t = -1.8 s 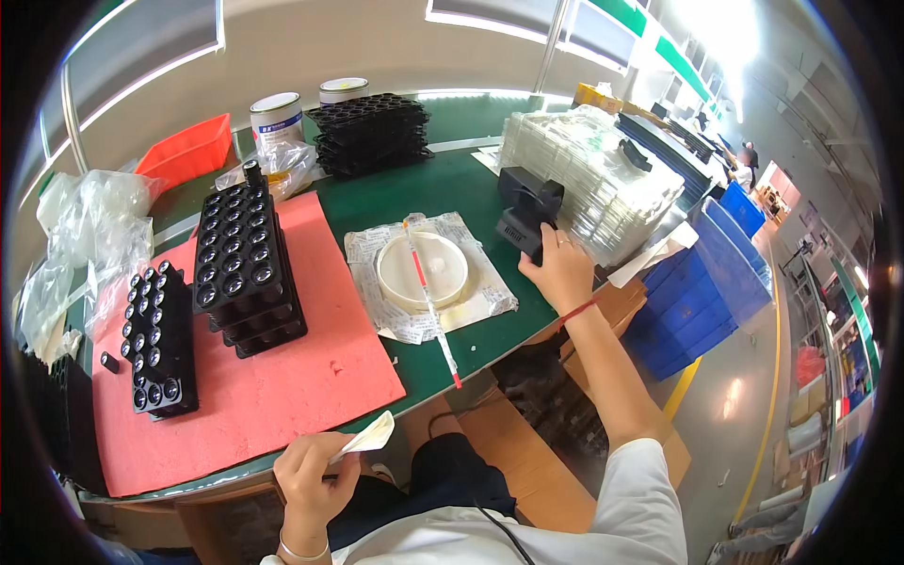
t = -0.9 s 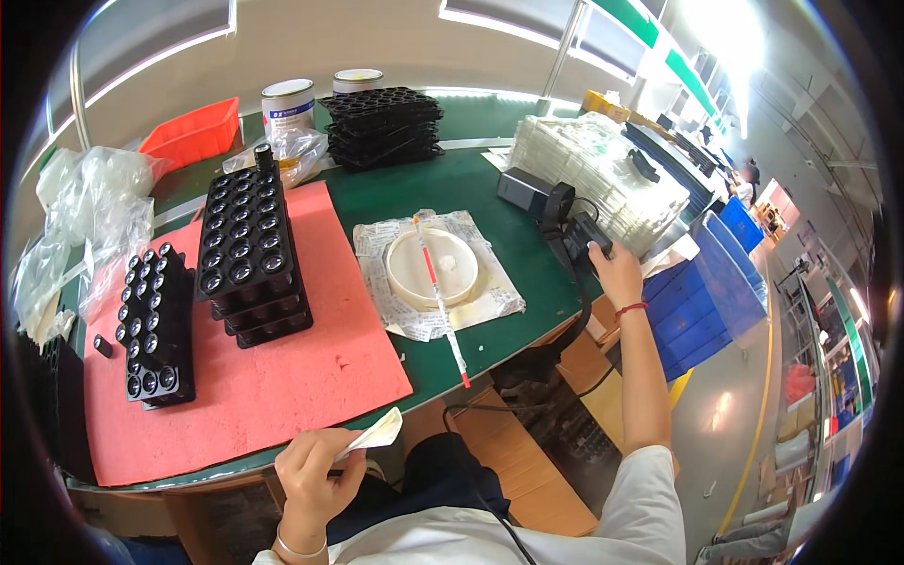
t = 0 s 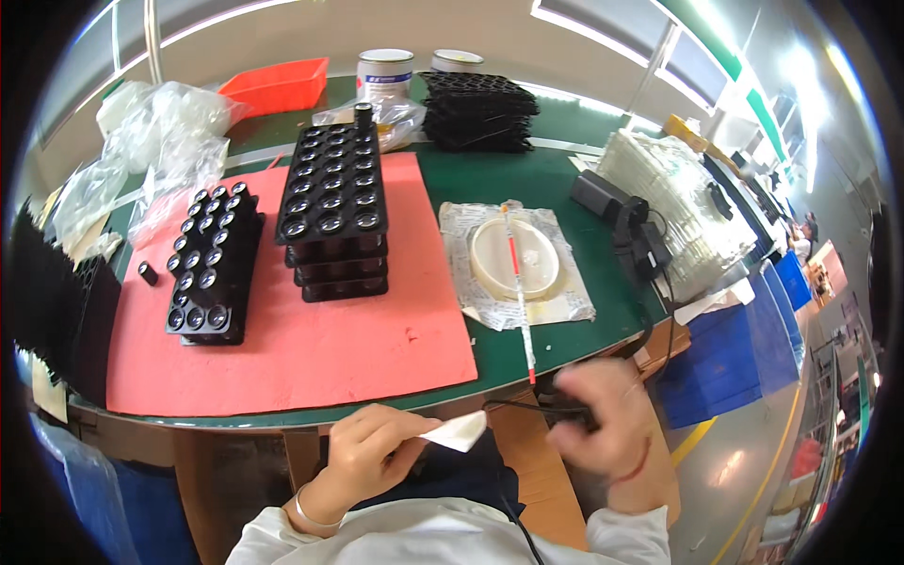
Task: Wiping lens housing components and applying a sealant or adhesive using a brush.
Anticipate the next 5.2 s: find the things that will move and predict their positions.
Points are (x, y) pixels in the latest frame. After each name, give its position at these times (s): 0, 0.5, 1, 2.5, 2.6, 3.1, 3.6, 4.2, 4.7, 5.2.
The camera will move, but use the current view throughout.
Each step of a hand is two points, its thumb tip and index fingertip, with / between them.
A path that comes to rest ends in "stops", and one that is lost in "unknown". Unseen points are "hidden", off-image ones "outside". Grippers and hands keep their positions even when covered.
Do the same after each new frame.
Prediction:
folded white wiping cloth: (456, 431) (448, 463) (486, 451) (476, 473) (474, 469) (481, 472) (480, 493) (481, 483) (485, 474) (485, 472)
black lens housing: (148, 273) (148, 273) (148, 273) (433, 472) (433, 473) (430, 472) (428, 470) (432, 466) (439, 472) (443, 473)
left hand: (418, 433)/(432, 423) (425, 464)/(435, 449) (138, 306)/(122, 289) (417, 485)/(438, 445) (420, 492)/(435, 448) (416, 483)/(421, 451) (435, 474)/(399, 454) (446, 473)/(406, 456) (445, 478)/(416, 454) (444, 479)/(425, 453)
right hand: (550, 424)/(568, 377) (436, 465)/(452, 457) (493, 446)/(498, 435) (466, 477)/(465, 465) (467, 473)/(464, 463) (474, 476)/(471, 466) (465, 502)/(465, 491) (467, 497)/(468, 478) (471, 482)/(469, 468) (471, 481)/(470, 467)

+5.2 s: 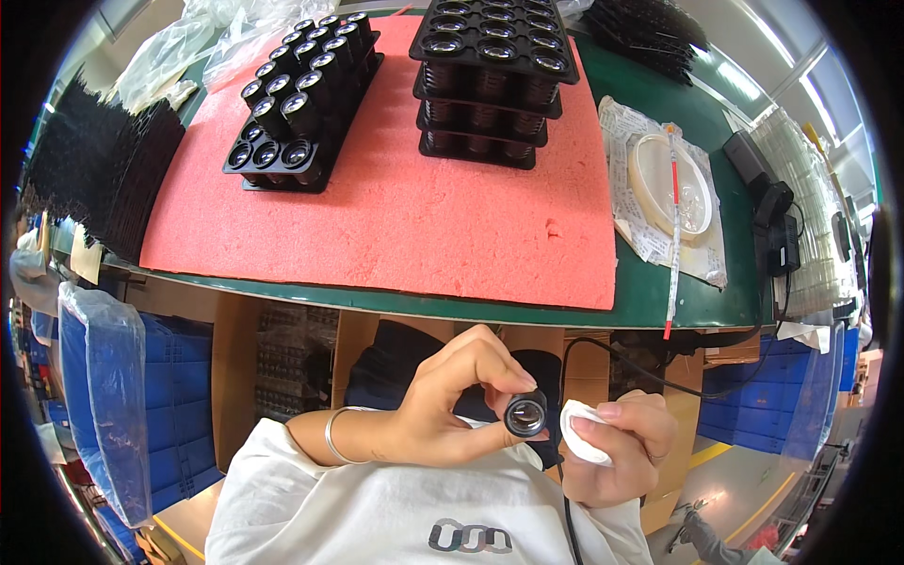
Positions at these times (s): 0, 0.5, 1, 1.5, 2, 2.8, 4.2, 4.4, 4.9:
folded white wiping cloth: (582, 432) (583, 440) (556, 444) (568, 417) (574, 403) (530, 420) (551, 443) (558, 441) (548, 449)
black lens housing: (525, 414) (526, 422) (523, 403) (532, 388) (533, 383) (496, 409) (504, 385) stops
left hand: (530, 424)/(524, 389) (530, 422)/(518, 395) (541, 392)/(504, 398) (518, 377)/(510, 379) (516, 372)/(513, 372) (486, 410)/(502, 382) (493, 389)/(510, 356) (489, 388)/(512, 359) (496, 385)/(510, 362)
right hand: (557, 435)/(573, 423) (555, 440)/(573, 431) (537, 459)/(547, 438) (548, 420)/(560, 395) (557, 404)/(561, 384) (529, 427)/(523, 412) (520, 446)/(539, 436) (527, 436)/(546, 427) (522, 451)/(542, 434)

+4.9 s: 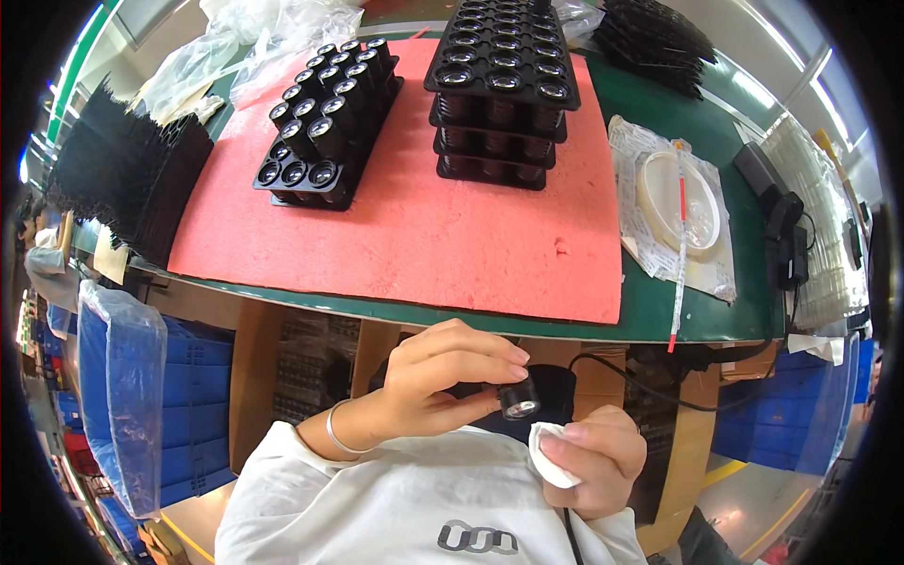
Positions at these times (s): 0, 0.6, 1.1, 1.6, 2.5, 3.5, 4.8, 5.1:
folded white wiping cloth: (551, 455) (515, 453) (504, 448) (527, 451) (539, 408) (575, 414) (560, 426) (561, 423)
black lens housing: (517, 397) (517, 391) (515, 388) (512, 385) (475, 429) (504, 391) (510, 429) (510, 429)
left hand: (505, 394)/(517, 371) (497, 388)/(515, 366) (499, 382)/(507, 363) (509, 391)/(509, 360) (479, 445)/(495, 410) (498, 409)/(512, 364) (496, 440)/(515, 402) (497, 440)/(515, 403)
right hand: (527, 457)/(545, 440) (523, 452)/(512, 442) (514, 458)/(503, 439) (515, 462)/(522, 440) (527, 405)/(541, 391) (553, 424)/(560, 407) (561, 475)/(549, 491) (546, 476)/(541, 491)

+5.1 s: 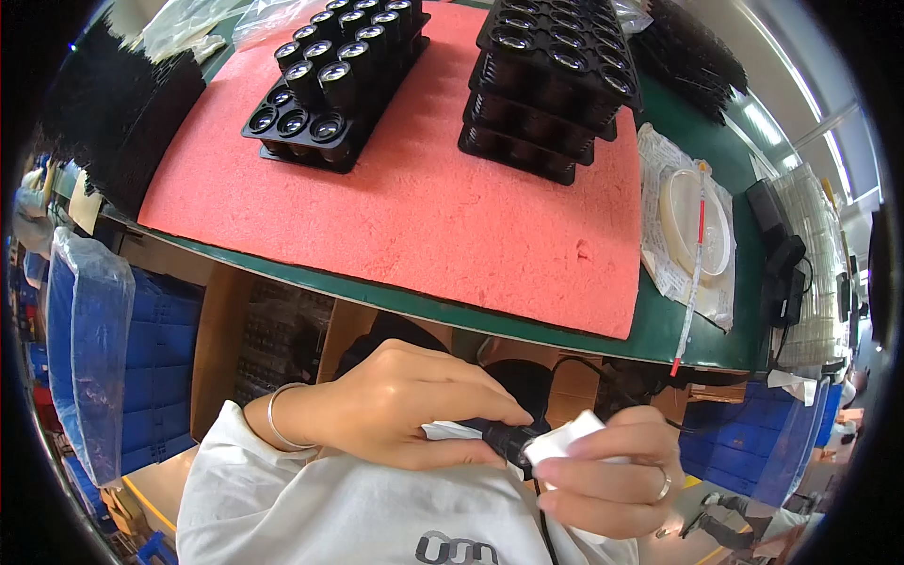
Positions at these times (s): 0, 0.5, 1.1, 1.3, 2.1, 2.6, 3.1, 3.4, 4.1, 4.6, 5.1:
folded white wiping cloth: (568, 442) (581, 496) (526, 469) (548, 491) (600, 318) (598, 322) (594, 321) (594, 321) (592, 315) (515, 351) (175, 47)
black lens housing: (510, 442) (505, 432) (503, 428) (492, 416) (312, 14) (330, 34) (333, 34) stops
left hand: (494, 452)/(520, 415) (486, 444)/(507, 406) (480, 437)/(497, 402) (473, 428)/(490, 390) (316, 42)/(308, 18) (339, 45)/(304, 36) (338, 52)/(306, 51) (335, 48)/(316, 43) (446, 209)/(447, 126) (468, 367)/(470, 332) (164, 71)/(156, 75)
right hand: (546, 495)/(542, 512) (588, 527)/(575, 545) (529, 518)/(523, 524) (556, 528)/(546, 531) (596, 319)/(599, 304) (594, 321)/(600, 303) (591, 325)/(597, 303) (590, 326)/(598, 304) (591, 330)/(604, 300) (508, 357)/(539, 324) (520, 330)/(527, 317)

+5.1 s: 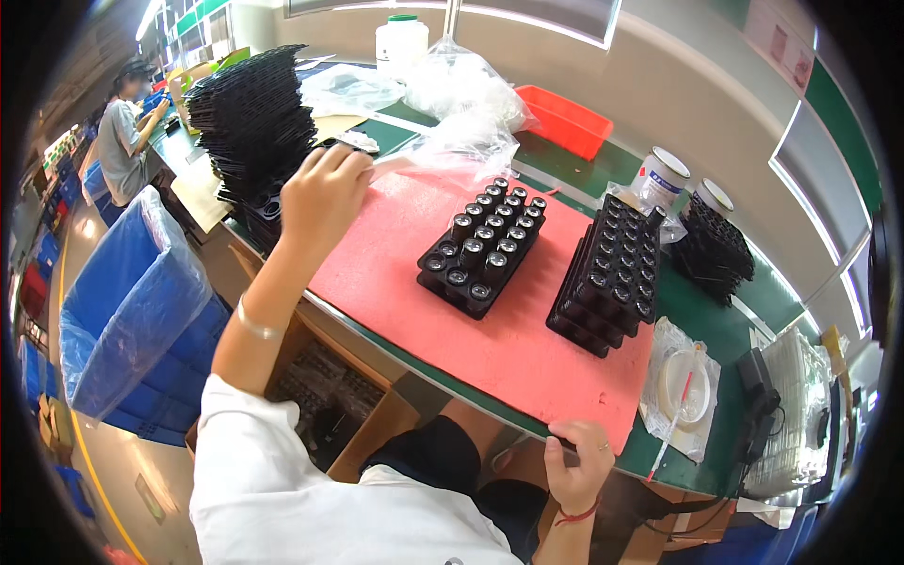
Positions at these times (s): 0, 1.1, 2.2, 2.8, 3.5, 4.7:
folded white wiping cloth: (384, 165) (380, 204) stops
black lens housing: (655, 219) (655, 219) (576, 404) (584, 398) (600, 378) (604, 373)
red and white brush: (681, 414) (681, 414) (680, 410) (713, 447) (675, 449) (664, 446)
left hand: (366, 175)/(359, 173) (642, 219)/(630, 187) (560, 412)/(593, 396) (574, 408)/(592, 390) (596, 393)/(591, 381) (598, 384)/(602, 376)
right hand: (553, 437)/(560, 430) (550, 456)/(550, 448) (665, 452)/(670, 436) (716, 482)/(719, 475) (726, 493)/(716, 484) (714, 487)/(698, 482)

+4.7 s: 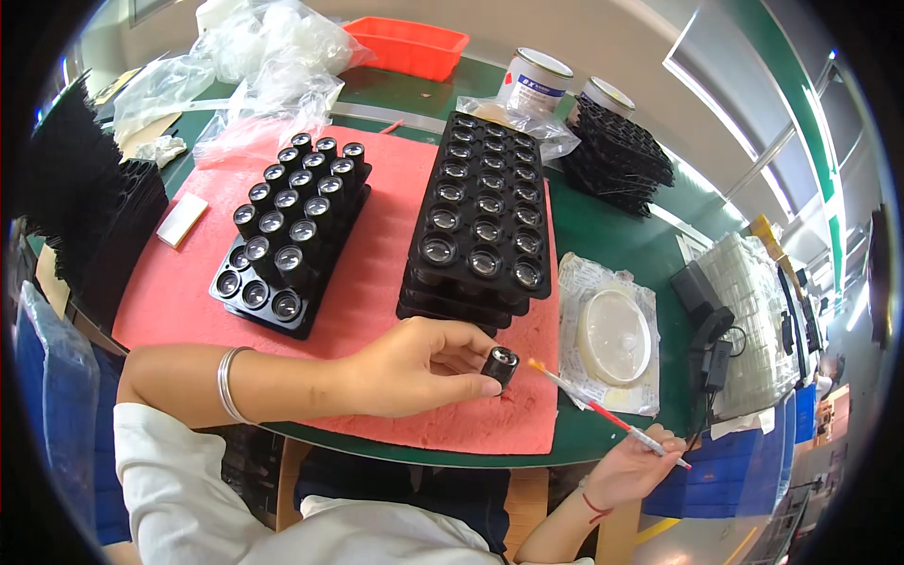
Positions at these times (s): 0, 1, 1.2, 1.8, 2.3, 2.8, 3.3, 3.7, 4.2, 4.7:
black lens housing: (499, 367) (234, 246) stops
red and white brush: (609, 415) (621, 400) (624, 399) (686, 384) (696, 388) (691, 392) (688, 390) (681, 384) (679, 435) (663, 424)
black plastic tray with holes: (489, 199) (489, 199) (489, 199) (457, 197) (559, 127) (640, 139) (622, 135) stops
black lens housing: hidden hidden hidden hidden (449, 264) (449, 264) (449, 264) (417, 257) (454, 422) (458, 396)
left hand: (492, 387)/(498, 366) (237, 264)/(223, 236) (226, 250)/(213, 211) (529, 205)/(468, 103) (605, 153)/(591, 73) (633, 146)/(646, 127) (470, 316)/(469, 254) (415, 280)/(400, 246) (440, 431)/(462, 405) (448, 417)/(458, 383)
right hand: (684, 452)/(662, 447) (682, 447)/(670, 434) (681, 449)/(665, 437) (665, 462)/(673, 434) (665, 468)/(672, 441) (654, 482)/(667, 458) (668, 456)/(669, 439) (680, 445)/(679, 428) (693, 476)/(693, 462) (692, 461)/(677, 453)

